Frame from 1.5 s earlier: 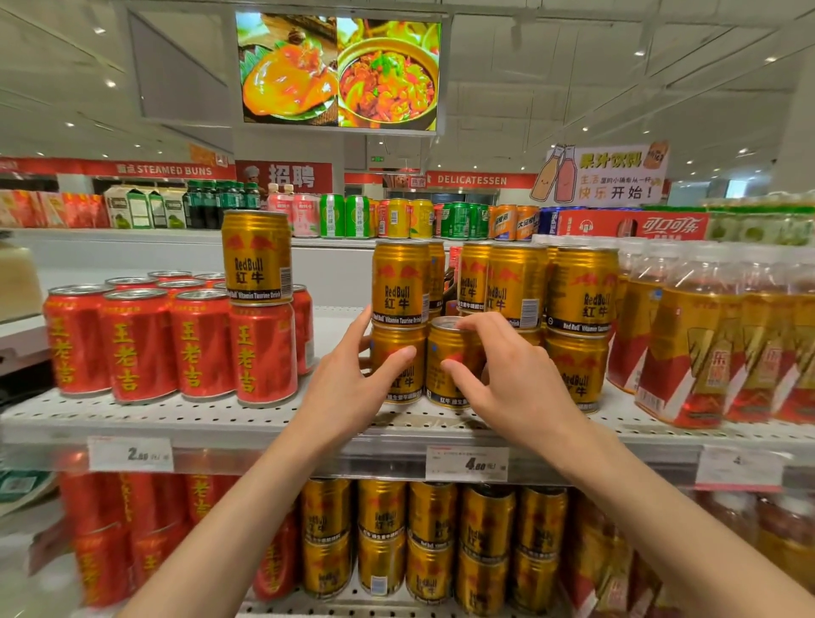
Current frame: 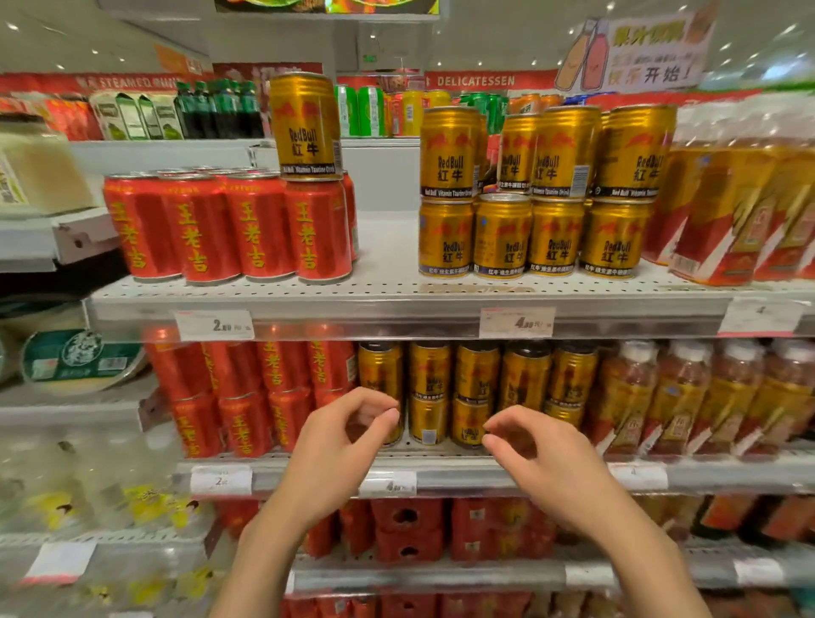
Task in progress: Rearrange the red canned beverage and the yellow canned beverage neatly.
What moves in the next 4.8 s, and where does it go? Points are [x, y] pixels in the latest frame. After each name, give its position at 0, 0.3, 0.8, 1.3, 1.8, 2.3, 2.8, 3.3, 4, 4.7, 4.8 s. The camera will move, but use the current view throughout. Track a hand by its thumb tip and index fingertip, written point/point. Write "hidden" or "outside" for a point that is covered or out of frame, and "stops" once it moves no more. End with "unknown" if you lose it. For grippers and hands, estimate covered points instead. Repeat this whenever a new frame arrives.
gold Red Bull can: [306, 126] [306, 126] [306, 126] [306, 126] [308, 132] [328, 160] [353, 327] [482, 329] [580, 252] [518, 139] [515, 142]
left hand: [394, 412]/[400, 410] [281, 404]/[285, 407] [212, 273]/[216, 268] [241, 174]/[249, 168] [236, 180]/[250, 170] [240, 190]/[243, 165] [292, 354]/[305, 298] [443, 351]/[442, 298] [575, 269]/[551, 225] [470, 168]/[426, 142] [475, 169]/[433, 141]
right hand: [484, 433]/[479, 428] [373, 427]/[373, 426] [311, 298]/[311, 302] [284, 131]/[309, 50] [264, 110]/[303, 71] [300, 125]/[356, 137] [335, 306]/[371, 339] [512, 305]/[505, 334] [632, 226]/[626, 225] [505, 111]/[539, 88] [496, 117]/[530, 92]

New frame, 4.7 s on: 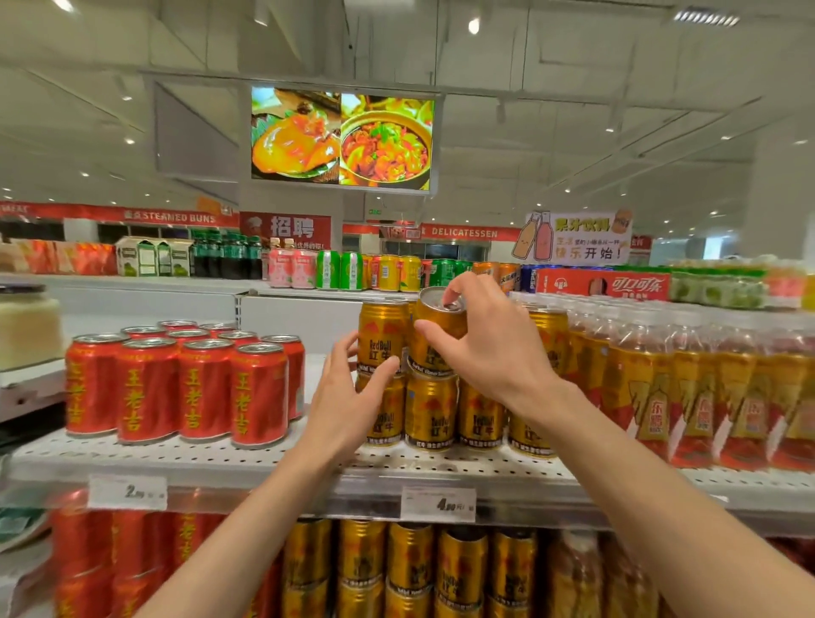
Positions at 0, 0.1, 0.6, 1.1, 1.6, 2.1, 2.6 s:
left hand: [394, 354]/[363, 326] [399, 355]/[369, 326] [391, 361]/[377, 338] [391, 364]/[374, 339] [434, 382]/[372, 340] [434, 380]/[371, 335] [396, 404]/[364, 353]
right hand: [416, 318]/[446, 300] [410, 320]/[441, 301] [413, 326]/[441, 310] [420, 343]/[435, 298] [467, 353]/[477, 304] [479, 355]/[488, 300] [484, 397]/[488, 343]

